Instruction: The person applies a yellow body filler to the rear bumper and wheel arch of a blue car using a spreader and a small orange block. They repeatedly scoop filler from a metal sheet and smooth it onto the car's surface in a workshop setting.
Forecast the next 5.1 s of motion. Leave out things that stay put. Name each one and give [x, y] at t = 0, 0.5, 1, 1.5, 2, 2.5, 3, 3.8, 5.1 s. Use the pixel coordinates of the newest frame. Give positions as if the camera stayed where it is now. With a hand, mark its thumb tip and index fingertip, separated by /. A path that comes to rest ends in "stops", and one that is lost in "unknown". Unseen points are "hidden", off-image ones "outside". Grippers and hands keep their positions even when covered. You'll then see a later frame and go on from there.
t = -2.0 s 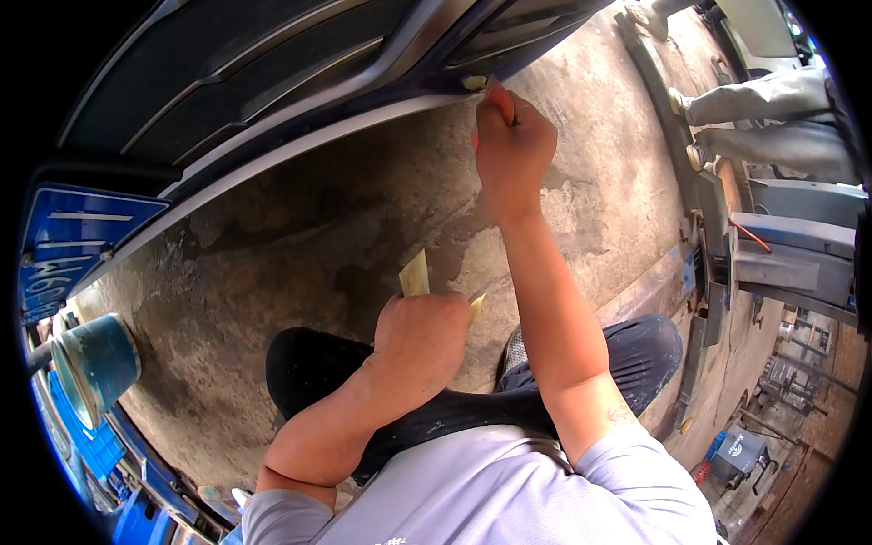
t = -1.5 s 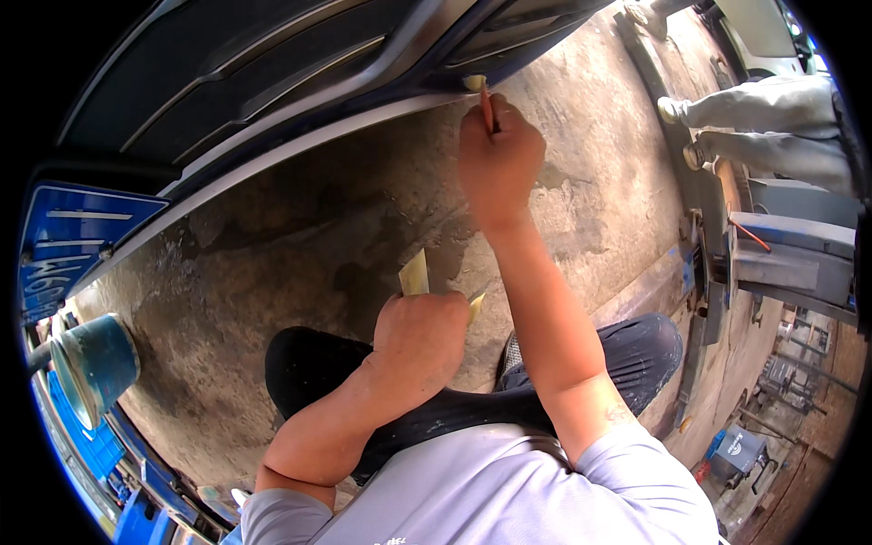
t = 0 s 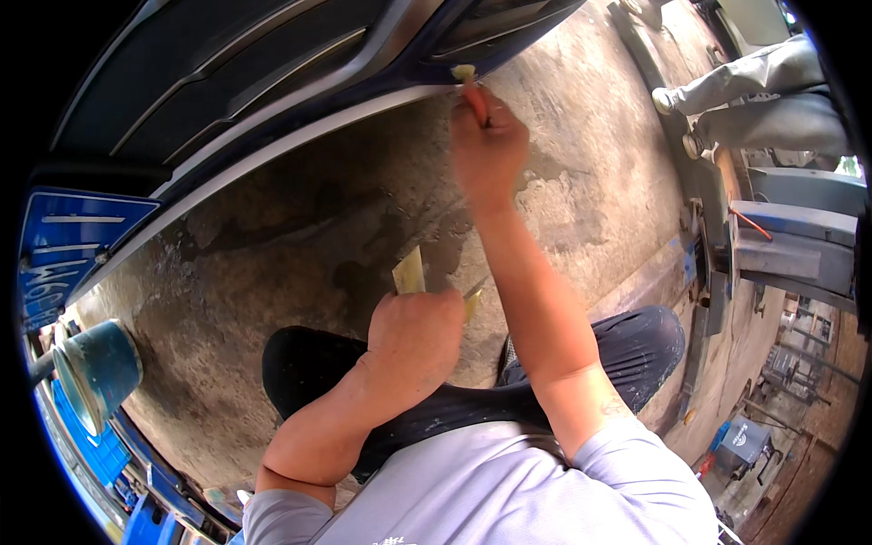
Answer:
orange plastic spreader: [474, 102] [472, 107] [463, 105] [481, 108] [487, 104] [474, 106] [458, 107] [492, 92] [440, 108]
right hand: [472, 102]/[462, 110] [501, 93]/[493, 81] [498, 93]/[491, 77] [492, 89]/[482, 88] [481, 100]/[469, 100] [465, 109]/[458, 99] [456, 109]/[449, 105] [480, 98]/[475, 104] [444, 116]/[443, 120]

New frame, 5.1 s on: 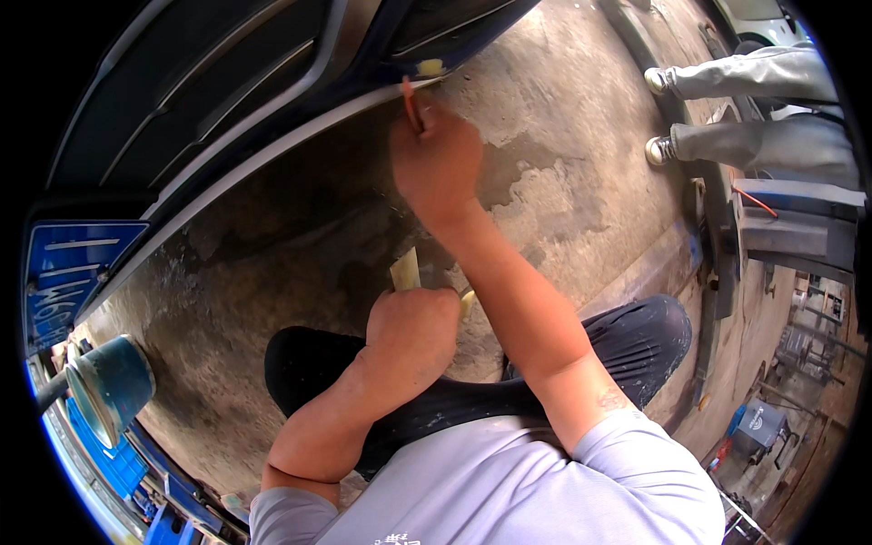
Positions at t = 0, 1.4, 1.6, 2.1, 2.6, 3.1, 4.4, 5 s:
orange plastic spreader: [411, 106] [588, 278] [801, 338] hidden hidden hidden hidden hidden
metal sheet with yellow filler: [466, 302] [458, 380] [411, 525] hidden hidden hidden hidden hidden
left hand: [441, 317]/[439, 323] [457, 393]/[453, 386] [391, 532]/[393, 521] unknown
right hand: [415, 114]/[416, 118] [577, 274]/[579, 293] [765, 350]/[736, 362] unknown

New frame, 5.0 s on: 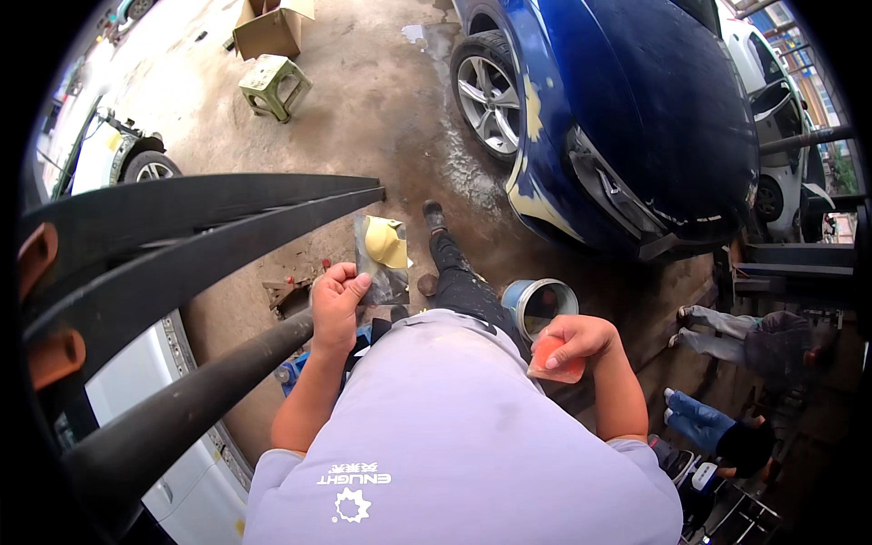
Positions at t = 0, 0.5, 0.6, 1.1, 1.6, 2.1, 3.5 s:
orange plastic spreader: [555, 360] [536, 151] [555, 127] [512, 21] outside outside outside
metal sheet with yellow filler: [383, 259] [367, 93] [368, 66] outside outside outside outside
left hand: [364, 274]/[365, 271] [356, 100]/[357, 102] [358, 73]/[359, 75] outside outside outside outside
right hand: [544, 358]/[535, 358] [525, 146]/[516, 161] [542, 123]/[536, 138] [523, 18]/[520, 19] outside [437, 22]/[442, 17] [439, 43]/[448, 51]

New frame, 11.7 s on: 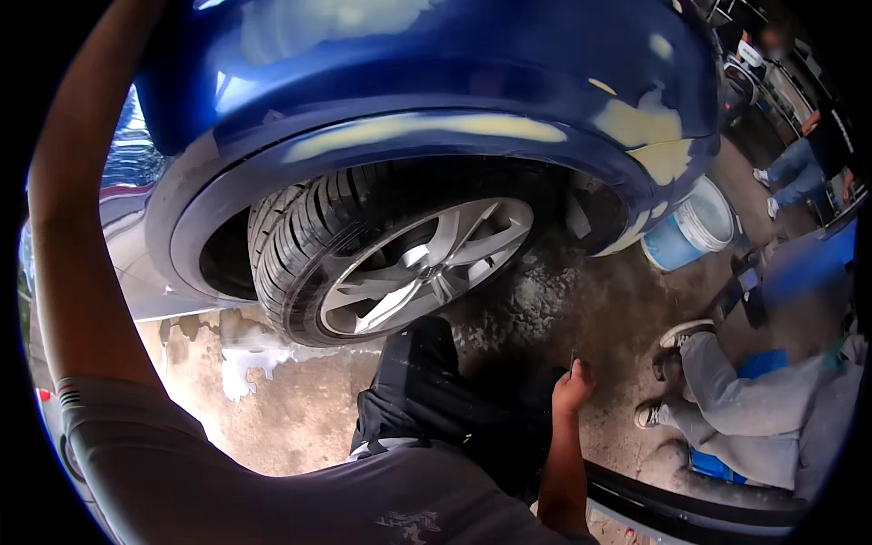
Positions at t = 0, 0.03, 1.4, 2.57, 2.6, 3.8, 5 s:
orange plastic spreader: hidden hidden [300, 370] [225, 346] [227, 340] [358, 333] [357, 323]
metal sheet with yellow filler: hidden hidden [365, 425] [261, 383] [263, 378] [366, 378] [367, 369]
thin metal scraper blade: [574, 356] [576, 357] [344, 346] [268, 330] [271, 326] [405, 343] [395, 335]
left hand: [171, 31]/[165, 13] [171, 39]/[165, 21] [335, 420]/[329, 421] [258, 401]/[249, 386] [259, 398]/[250, 383] [355, 400]/[352, 386] [350, 380]/[342, 367]
right hand: [568, 368]/[573, 357] [572, 371]/[576, 359] [383, 335]/[391, 274] [498, 150]/[590, 87] [535, 152]/[625, 107] [571, 326]/[589, 302] [587, 28]/outside

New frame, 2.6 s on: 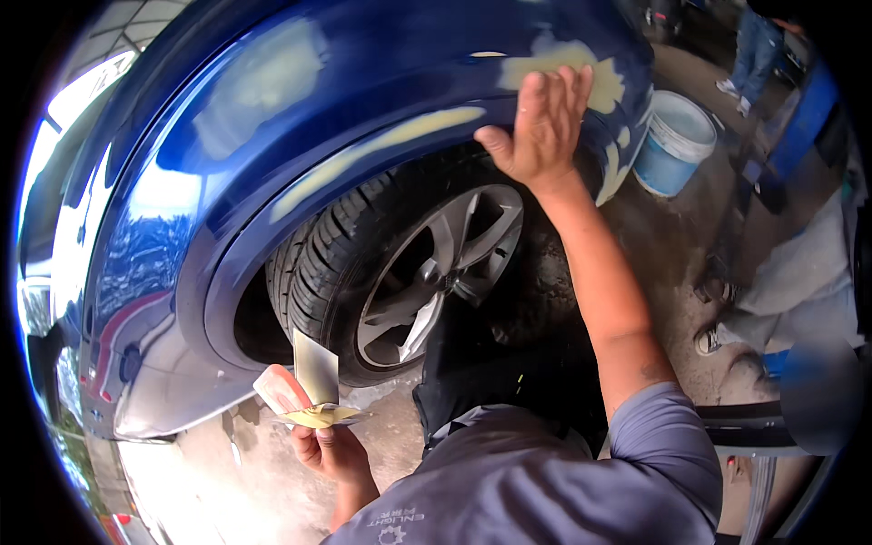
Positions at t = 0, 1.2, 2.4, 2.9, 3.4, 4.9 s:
orange plastic spreader: [281, 391] [391, 346] [392, 342] [397, 344] [395, 356] [443, 316]
metal sheet with yellow filler: [322, 416] [411, 385] [414, 380] [419, 383] [422, 397] [505, 333]
thin metal scraper blade: [316, 368] [436, 343] [430, 343] [438, 343] [436, 354] [583, 271]
left hand: [322, 434]/[311, 423] [406, 407]/[400, 396] [400, 395]/[390, 385] [402, 397]/[393, 389] [406, 410]/[398, 399] [475, 368]/[474, 367]
right hand: [472, 134]/[528, 61] [585, 276]/[594, 249] [441, 21]/outside [253, 146]/[299, 39] [628, 225]/[650, 213] [587, 286]/[585, 277]

